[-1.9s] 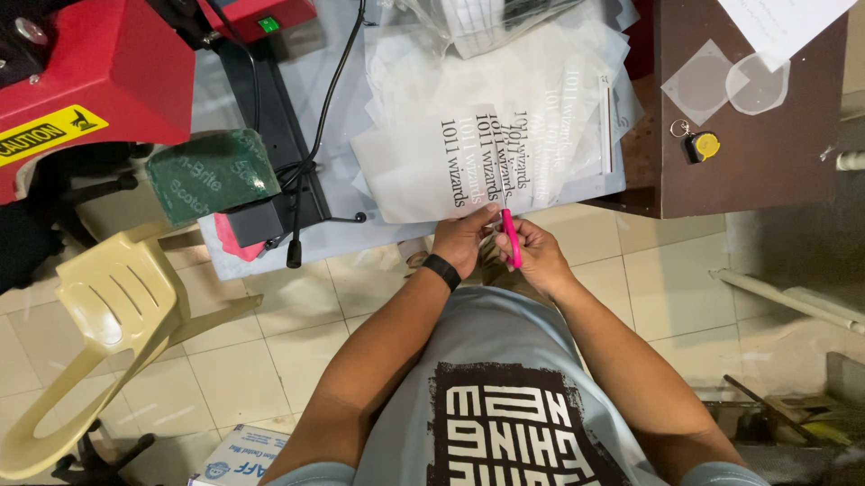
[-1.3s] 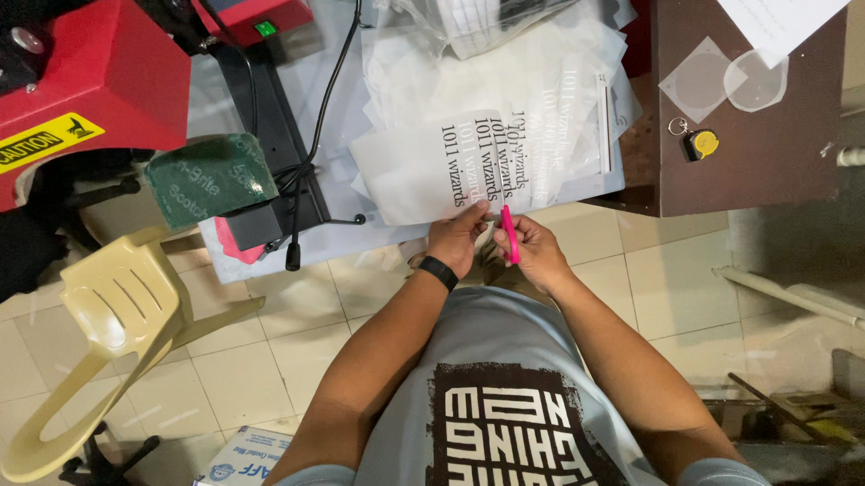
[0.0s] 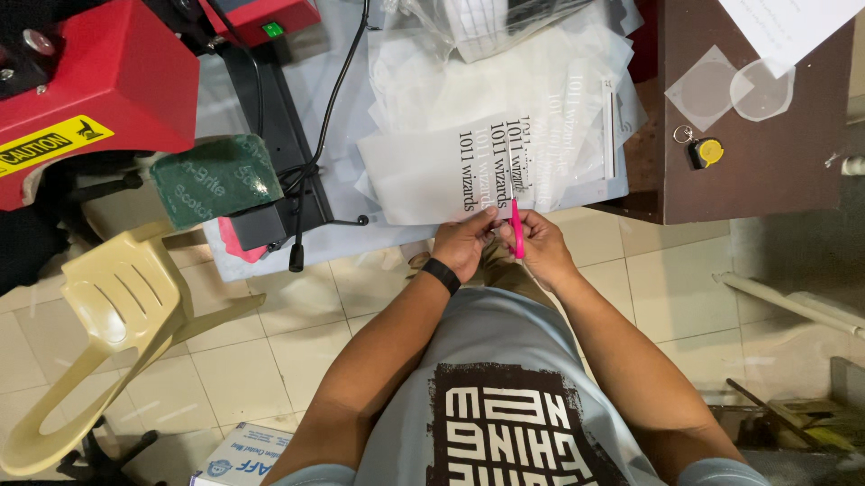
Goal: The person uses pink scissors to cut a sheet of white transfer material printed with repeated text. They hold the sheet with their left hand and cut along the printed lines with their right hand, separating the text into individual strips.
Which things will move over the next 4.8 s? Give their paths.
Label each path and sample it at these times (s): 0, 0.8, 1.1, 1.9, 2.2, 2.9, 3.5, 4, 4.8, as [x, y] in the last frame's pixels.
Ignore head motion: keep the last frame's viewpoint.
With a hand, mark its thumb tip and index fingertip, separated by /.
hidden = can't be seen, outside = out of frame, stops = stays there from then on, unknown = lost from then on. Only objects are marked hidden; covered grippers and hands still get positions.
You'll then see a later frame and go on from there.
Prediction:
pink-handled scissors: [515, 211] [518, 205] [520, 205] [518, 197] [517, 195] [515, 177] [513, 174] [525, 184] [486, 243]
white transfer sheet printed with text: [443, 173] [446, 169] [448, 169] [446, 173] [447, 172] [443, 173] [447, 184] [437, 192] [415, 164]
left hand: [498, 210]/[492, 216] [499, 211]/[493, 214] [503, 212]/[497, 215] [500, 215]/[495, 216] [498, 215]/[494, 217] [497, 216]/[493, 219] [498, 219]/[494, 226] [499, 210]/[494, 221] [474, 190]/[469, 193]
right hand: [497, 227]/[502, 224] [505, 221]/[507, 220] [506, 220]/[507, 219] [506, 210]/[506, 215] [504, 209]/[505, 214] [502, 190]/[504, 199] [503, 186]/[504, 199] [515, 195]/[520, 210] [477, 267]/[481, 261]

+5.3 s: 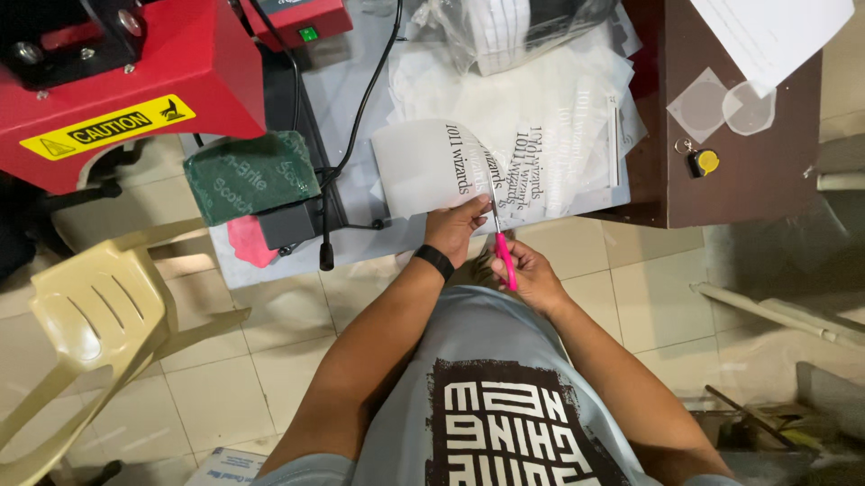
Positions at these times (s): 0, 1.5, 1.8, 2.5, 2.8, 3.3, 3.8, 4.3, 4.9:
pink-handled scissors: [500, 240] [514, 229] [508, 225] [507, 219] [509, 218] [510, 213] [512, 201] [514, 187] [512, 166]
white transfer sheet printed with text: [432, 167] [445, 168] [442, 169] [447, 163] [450, 163] [452, 166] [455, 166] stops
left hand: [490, 195]/[483, 200] [507, 209]/[499, 207] [491, 190]/[486, 199] [490, 197]/[484, 206] [491, 198]/[485, 207] [496, 201]/[488, 209] [500, 201]/[490, 207] stops
right hand: [490, 261]/[492, 255] [503, 245]/[504, 242] [498, 241]/[500, 237] [497, 236]/[499, 233] [498, 233]/[500, 232] [499, 228]/[499, 227] [500, 215]/[500, 216] [503, 200]/[502, 203] [502, 179]/[503, 185]

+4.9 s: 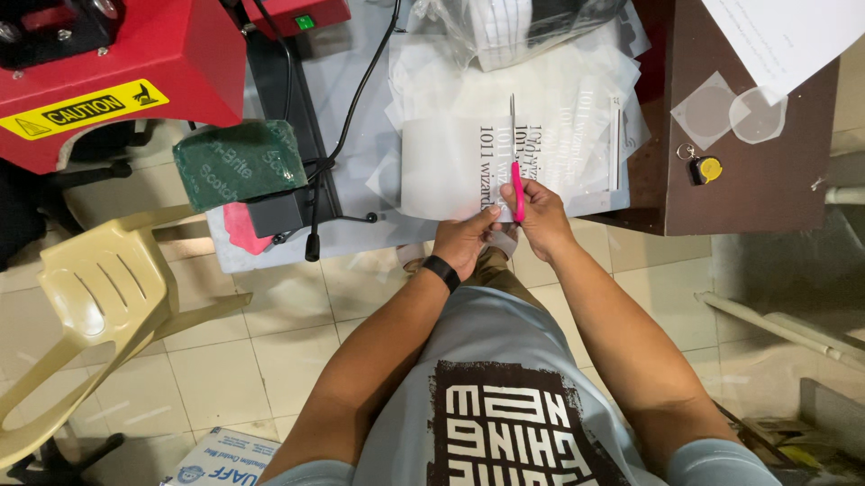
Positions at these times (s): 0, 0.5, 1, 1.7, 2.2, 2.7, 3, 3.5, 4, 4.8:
pink-handled scissors: [515, 170] [519, 207] [505, 250] [505, 247] [507, 247] [506, 242] [507, 239] [510, 233] stops
white transfer sheet printed with text: [462, 170] [430, 164] [443, 164] [445, 167] [444, 169] [447, 171] [452, 172] [457, 170] [458, 167] [467, 169]
left hand: [504, 206]/[496, 215] [472, 189]/[469, 195] [493, 192]/[489, 196] [496, 197]/[489, 201] [498, 198]/[492, 202] [500, 203]/[495, 208] [502, 209]/[496, 215] [505, 211]/[497, 218] [492, 200]/[487, 207] [494, 208]/[488, 213]
right hand: [504, 183]/[506, 189] [505, 217]/[508, 225] [495, 270]/[495, 263] [495, 270]/[497, 262] [497, 266]/[497, 257] [496, 262]/[495, 255] [497, 257]/[497, 253] [500, 251]/[501, 248] [500, 245]/[501, 242] [503, 243]/[505, 241]

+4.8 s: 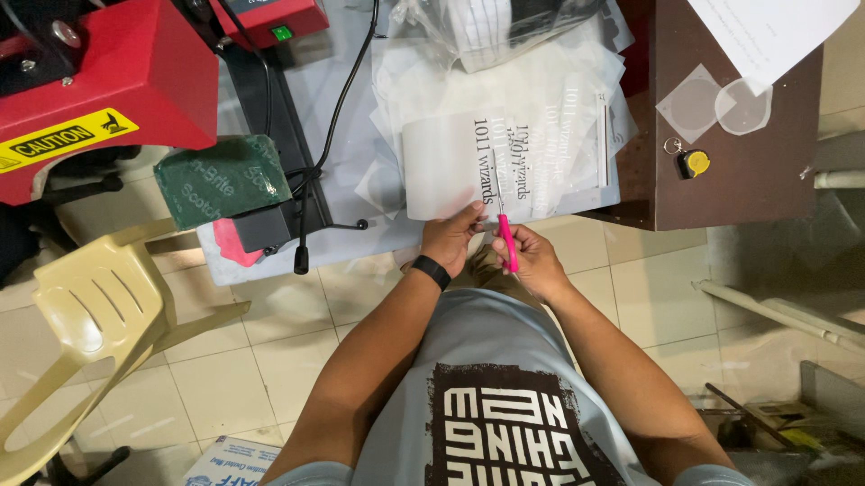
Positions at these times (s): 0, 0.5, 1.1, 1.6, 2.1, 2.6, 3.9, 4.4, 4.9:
pink-handled scissors: [503, 224] [505, 216] [507, 209] [506, 201] [507, 185] [512, 151] [501, 225] [501, 219] [502, 215]
white transfer sheet printed with text: [454, 166] [459, 166] [465, 168] [465, 167] [461, 169] [444, 171] [454, 138] [459, 139] [461, 147]
left hand: [484, 205]/[478, 210] [486, 207]/[481, 214] [492, 207]/[486, 216] [492, 205]/[487, 213] [491, 210]/[486, 215] [478, 202]/[474, 212] [488, 173]/[485, 179] [490, 178]/[486, 184] [494, 185]/[488, 189]
right hand: [493, 240]/[496, 237] [495, 232]/[497, 230] [495, 226]/[497, 224] [495, 215]/[496, 217] [496, 199]/[498, 202] [497, 162]/[500, 172] [490, 246]/[491, 237] [491, 240]/[493, 229] [491, 234]/[493, 226]

